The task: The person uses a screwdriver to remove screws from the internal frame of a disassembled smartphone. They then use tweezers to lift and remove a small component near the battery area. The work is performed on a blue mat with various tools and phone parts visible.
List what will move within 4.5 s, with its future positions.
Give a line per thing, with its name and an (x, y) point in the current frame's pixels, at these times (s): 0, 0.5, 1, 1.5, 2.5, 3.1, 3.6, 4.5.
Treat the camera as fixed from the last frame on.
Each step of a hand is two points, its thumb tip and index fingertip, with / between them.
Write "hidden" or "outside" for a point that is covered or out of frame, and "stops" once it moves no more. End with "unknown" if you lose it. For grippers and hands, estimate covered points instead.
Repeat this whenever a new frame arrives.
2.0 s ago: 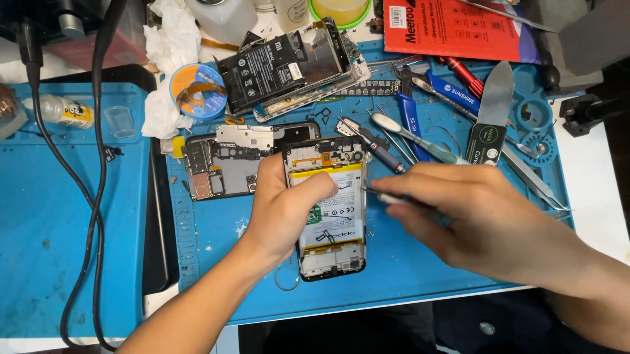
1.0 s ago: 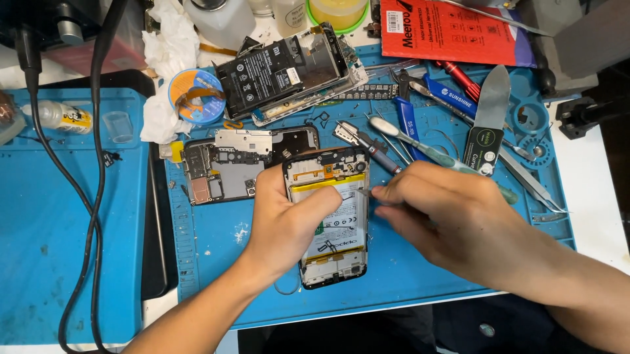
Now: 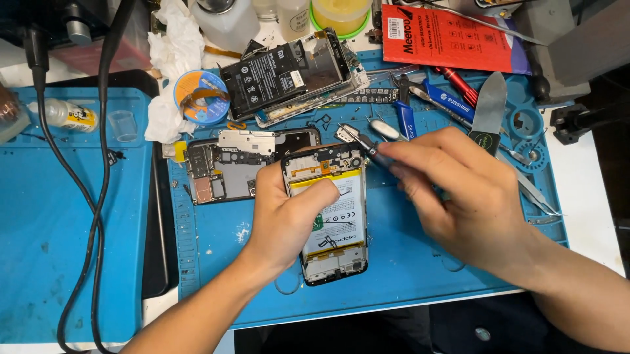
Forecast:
opened Oppo phone with white and yellow battery: (329, 213) (328, 212) (313, 199) (313, 193) (326, 206) (324, 210) (326, 213) (329, 214)
thin silver pry tool: (402, 168) (432, 180) (434, 162) (443, 146) (404, 144) (420, 215) (378, 187) (378, 181)
left hand: (334, 189)/(337, 190) (336, 188)/(334, 187) (317, 177)/(304, 182) (301, 160)/(304, 168) (339, 185)/(353, 163) (357, 188)/(353, 160) (361, 190)/(357, 166) (361, 191)/(356, 172)
right hand: (396, 168)/(386, 146) (395, 175)/(393, 159) (390, 163)/(411, 156) (403, 151)/(416, 133) (410, 152)/(399, 138) (384, 197)/(372, 174) (382, 200)/(372, 185) (381, 199)/(377, 181)

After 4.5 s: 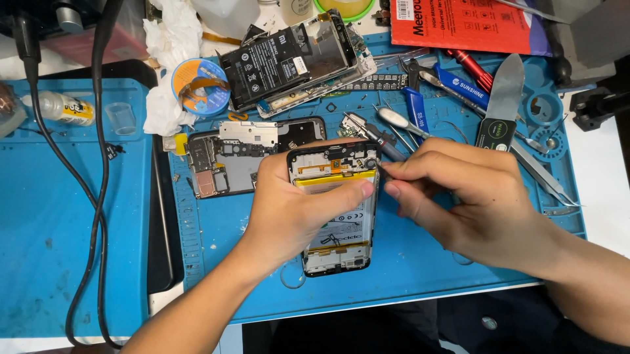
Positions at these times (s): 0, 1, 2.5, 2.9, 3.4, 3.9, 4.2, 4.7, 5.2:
thin silver pry tool: (388, 175) (410, 187) (412, 190) (412, 191) (412, 193) (412, 189) (417, 190) (420, 193) (421, 195)
right hand: (391, 194)/(386, 175) (386, 186)/(384, 169) stops

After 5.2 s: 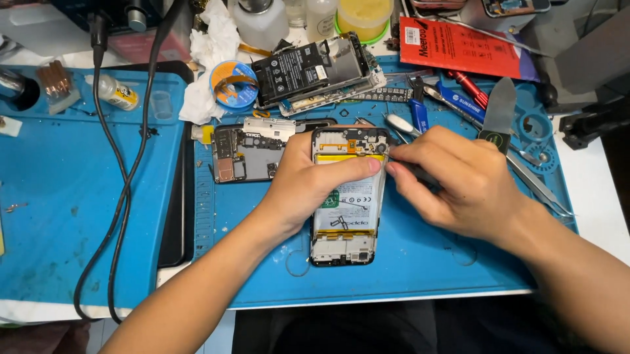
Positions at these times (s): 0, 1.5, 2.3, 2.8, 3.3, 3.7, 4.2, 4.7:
opened Oppo phone with white and yellow battery: (348, 198) (350, 201) (345, 199) (347, 197) (349, 200) (349, 198) (354, 209) (353, 221)
thin silver pry tool: (423, 175) (430, 177) (417, 174) (423, 169) (446, 197) (399, 240) stops
left hand: (377, 166)/(376, 148) (381, 160)/(377, 147) (377, 158)/(364, 160) (380, 160)/(376, 146) (386, 168)/(383, 140) (380, 160)/(380, 131) (380, 165)/(374, 138) (388, 182)/(382, 153)
right hand: (391, 166)/(395, 156) (394, 161)/(397, 155) (388, 161)/(391, 154) (404, 145)/(406, 140) (407, 149)/(406, 137) (398, 163)/(396, 138) (409, 128)/(396, 124) (395, 57)/(385, 35)

